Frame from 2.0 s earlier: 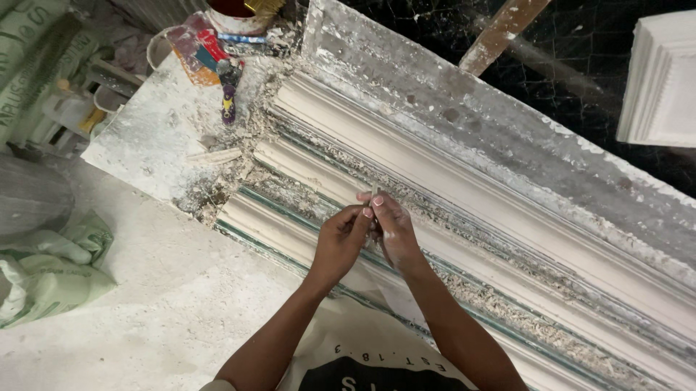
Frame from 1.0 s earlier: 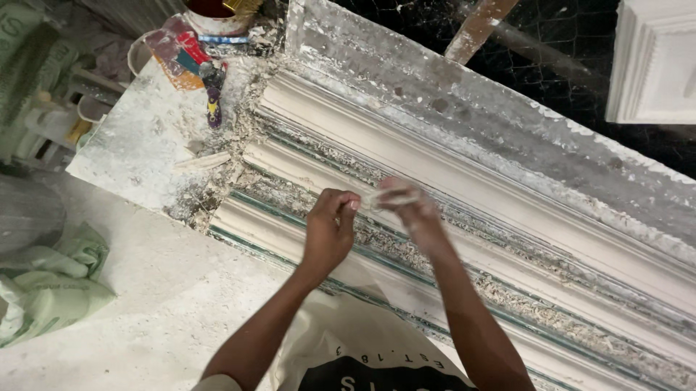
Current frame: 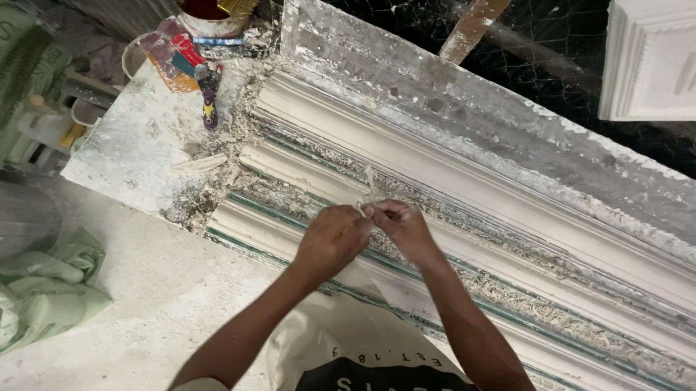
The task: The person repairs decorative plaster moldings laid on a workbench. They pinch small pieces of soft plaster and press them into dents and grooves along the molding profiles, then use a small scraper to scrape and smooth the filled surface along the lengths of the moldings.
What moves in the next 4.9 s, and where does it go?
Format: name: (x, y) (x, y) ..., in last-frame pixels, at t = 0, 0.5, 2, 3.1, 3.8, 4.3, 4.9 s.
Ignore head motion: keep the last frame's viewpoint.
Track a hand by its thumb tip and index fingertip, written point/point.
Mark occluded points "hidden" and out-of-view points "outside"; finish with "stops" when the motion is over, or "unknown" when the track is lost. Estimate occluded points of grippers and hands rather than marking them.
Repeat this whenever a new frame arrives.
short plaster-coated string: (364, 211) (393, 232) (385, 223) (372, 209) (383, 212) (411, 212) (445, 269)
left hand: (365, 233)/(369, 223) (383, 257)/(381, 253) (379, 233)/(379, 219) (367, 212)/(370, 211) (381, 222)/(379, 213) (397, 220)/(399, 217) (423, 257)/(414, 275)
right hand: (372, 212)/(367, 210) (387, 248)/(377, 241) (384, 224)/(394, 223) (375, 215)/(375, 207) (391, 212)/(389, 208) (408, 227)/(415, 193) (473, 268)/(468, 280)

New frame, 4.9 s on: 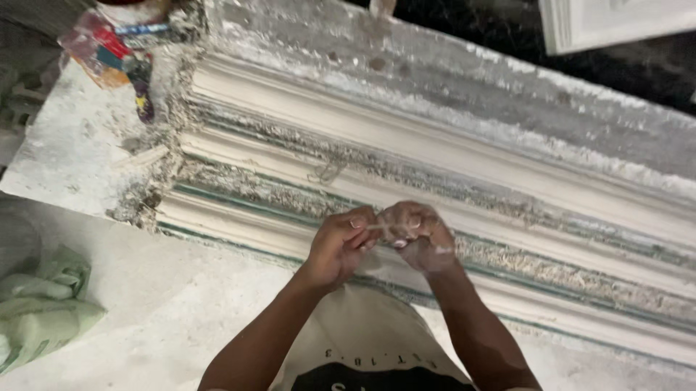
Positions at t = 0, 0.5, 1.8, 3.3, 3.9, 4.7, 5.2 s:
short plaster-coated string: (383, 226) (398, 218) hidden hidden hidden hidden hidden
left hand: (356, 217)/(351, 236) (373, 229)/(378, 224) (368, 211)/(366, 207) (386, 232)/(388, 233) (377, 240)/(385, 242) (370, 234)/(381, 238) (338, 205)/(335, 212)
right hand: (411, 222)/(411, 234) (416, 203)/(406, 209) (393, 226)/(395, 232) (409, 208)/(408, 211) (388, 209)/(392, 209) (385, 219)/(391, 214) (366, 224)/(363, 227)

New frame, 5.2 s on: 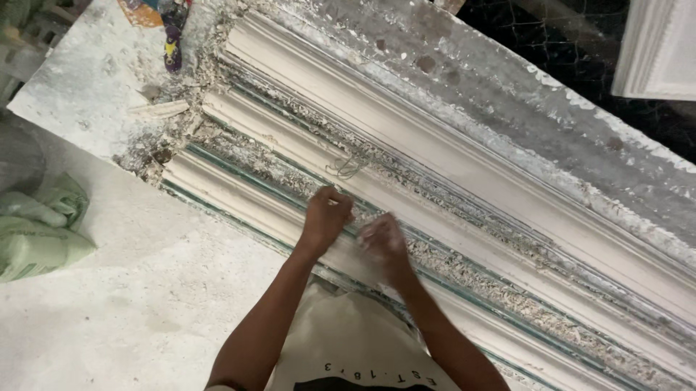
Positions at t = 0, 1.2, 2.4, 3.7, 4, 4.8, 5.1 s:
tangled loop of pale string: (347, 167) (366, 165) (658, 241) outside hidden hidden hidden
left hand: (351, 203)/(345, 209) (353, 162)/(354, 159) (619, 231)/(628, 208) outside (563, 207)/(568, 194) (234, 204)/(230, 192) (203, 103)/(201, 90)
right hand: (375, 229)/(371, 231) (375, 174)/(386, 162) (581, 240)/(589, 227) outside (661, 213)/(621, 212) (321, 224)/(318, 220) (308, 175)/(310, 173)

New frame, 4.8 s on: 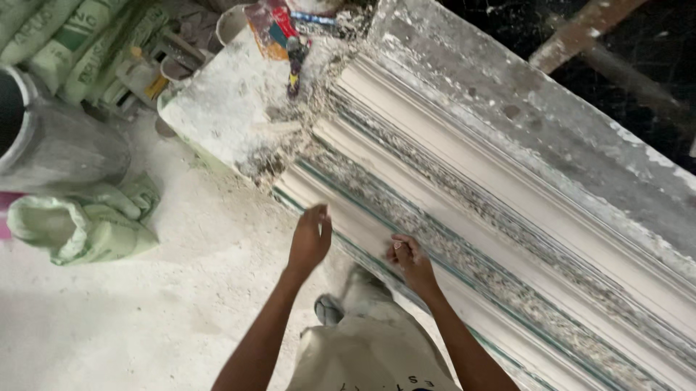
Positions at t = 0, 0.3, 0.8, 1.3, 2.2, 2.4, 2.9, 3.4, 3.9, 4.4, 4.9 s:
purple-handled metal scraper: (296, 66) (296, 66) (299, 60) (203, 86) (303, 116) (339, 130) (407, 139) (441, 133) (394, 103) (398, 97) (378, 87)
left hand: (328, 215)/(325, 205) (312, 126)/(311, 115) (301, 88)/(285, 64) (210, 89)/(226, 96) (299, 139)/(298, 130) (337, 154)/(338, 152) (384, 150)/(386, 123) (420, 127)/(419, 121) (378, 109)/(375, 101) (382, 107)/(380, 103) (358, 96)/(361, 79)
right hand: (399, 244)/(393, 240) (391, 198)/(390, 196) (394, 189)/(395, 186) (318, 154)/(318, 157) (312, 176)/(324, 163) (315, 175)/(344, 145) (406, 161)/(416, 144) (436, 146)/(440, 129) (396, 117)/(398, 112) (398, 109)/(399, 106) (378, 100)/(382, 100)

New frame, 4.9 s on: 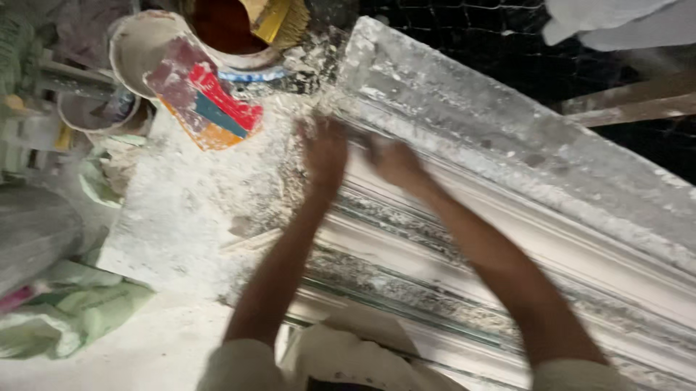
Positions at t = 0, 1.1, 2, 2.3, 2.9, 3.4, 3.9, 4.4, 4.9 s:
purple-handled metal scraper: (360, 138) (368, 122) (356, 145) (332, 125) (433, 166) (434, 167) (367, 123) (471, 171) (492, 182)
left hand: (335, 139)/(334, 117) (353, 156)/(340, 129) (357, 174)/(361, 164) (315, 137)/(323, 126) (416, 160)/(414, 158) (426, 164)/(431, 165) (372, 132)/(371, 127) (464, 175)/(447, 170) (484, 186)/(482, 182)
right hand: (363, 151)/(366, 141) (378, 137)/(382, 137) (376, 177)/(368, 156) (482, 239)/(492, 225) (511, 271)/(526, 254) stops

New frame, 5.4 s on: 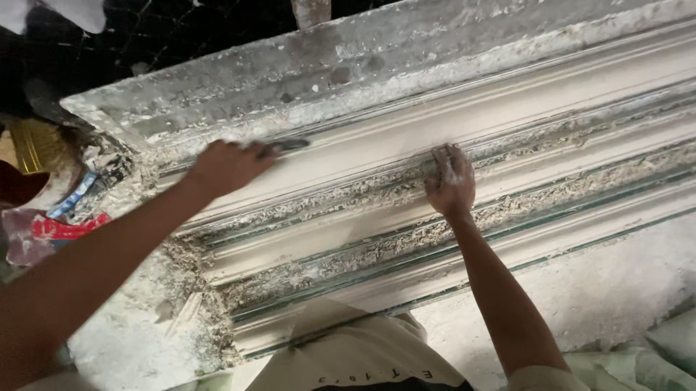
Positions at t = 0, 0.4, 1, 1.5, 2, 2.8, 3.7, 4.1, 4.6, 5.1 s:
purple-handled metal scraper: (274, 149) (461, 98) (384, 97) (308, 119) (436, 86) (403, 107) (382, 111) (507, 75) (417, 83) (395, 93)
left hand: (268, 158)/(281, 146) (449, 108)/(441, 111) (383, 103)/(379, 88) (314, 126)/(309, 107) (434, 93)/(426, 90) (390, 118)/(400, 109) (387, 113)/(381, 104) (499, 85)/(499, 83) (418, 86)/(411, 78) (401, 93)/(393, 88)
right hand: (435, 172)/(437, 146) (427, 174)/(438, 147) (426, 171)/(428, 146) (540, 125)/(550, 106) (539, 133)/(548, 111) (567, 130)/(579, 105) (556, 134)/(566, 110) (563, 131)/(571, 106) (568, 130)/(570, 107) (562, 130)/(571, 107)

